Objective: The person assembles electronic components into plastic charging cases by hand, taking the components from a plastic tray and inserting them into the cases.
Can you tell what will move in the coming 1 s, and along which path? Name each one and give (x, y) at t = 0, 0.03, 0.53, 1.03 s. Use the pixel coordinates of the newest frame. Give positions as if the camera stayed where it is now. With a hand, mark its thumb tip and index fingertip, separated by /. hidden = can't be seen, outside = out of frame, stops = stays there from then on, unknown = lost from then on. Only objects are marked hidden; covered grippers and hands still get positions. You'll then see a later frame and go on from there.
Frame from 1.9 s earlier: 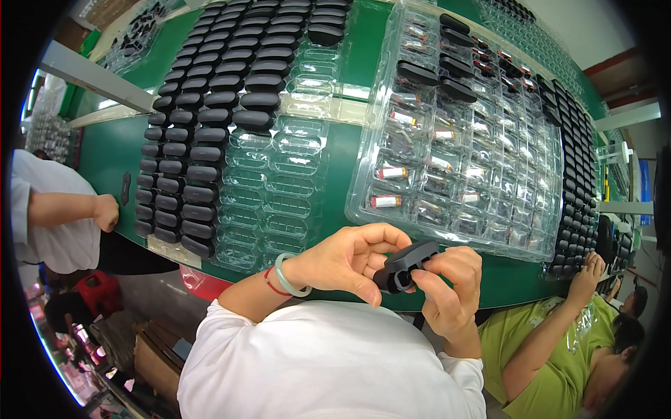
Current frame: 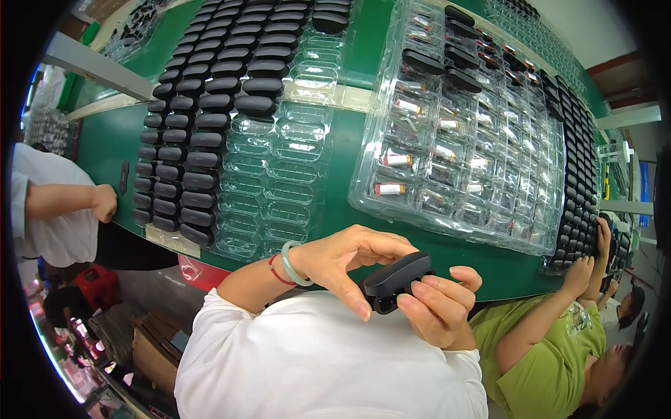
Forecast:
black earbud charging case: (397, 282) (397, 281) (397, 265) (398, 260)
left hand: (359, 327)/(421, 265) (357, 328)/(420, 265) (366, 311)/(418, 258) (368, 298)/(418, 248)
right hand: (396, 301)/(394, 303) (396, 300)/(394, 301) (400, 287)/(400, 278) (398, 283)/(398, 273)

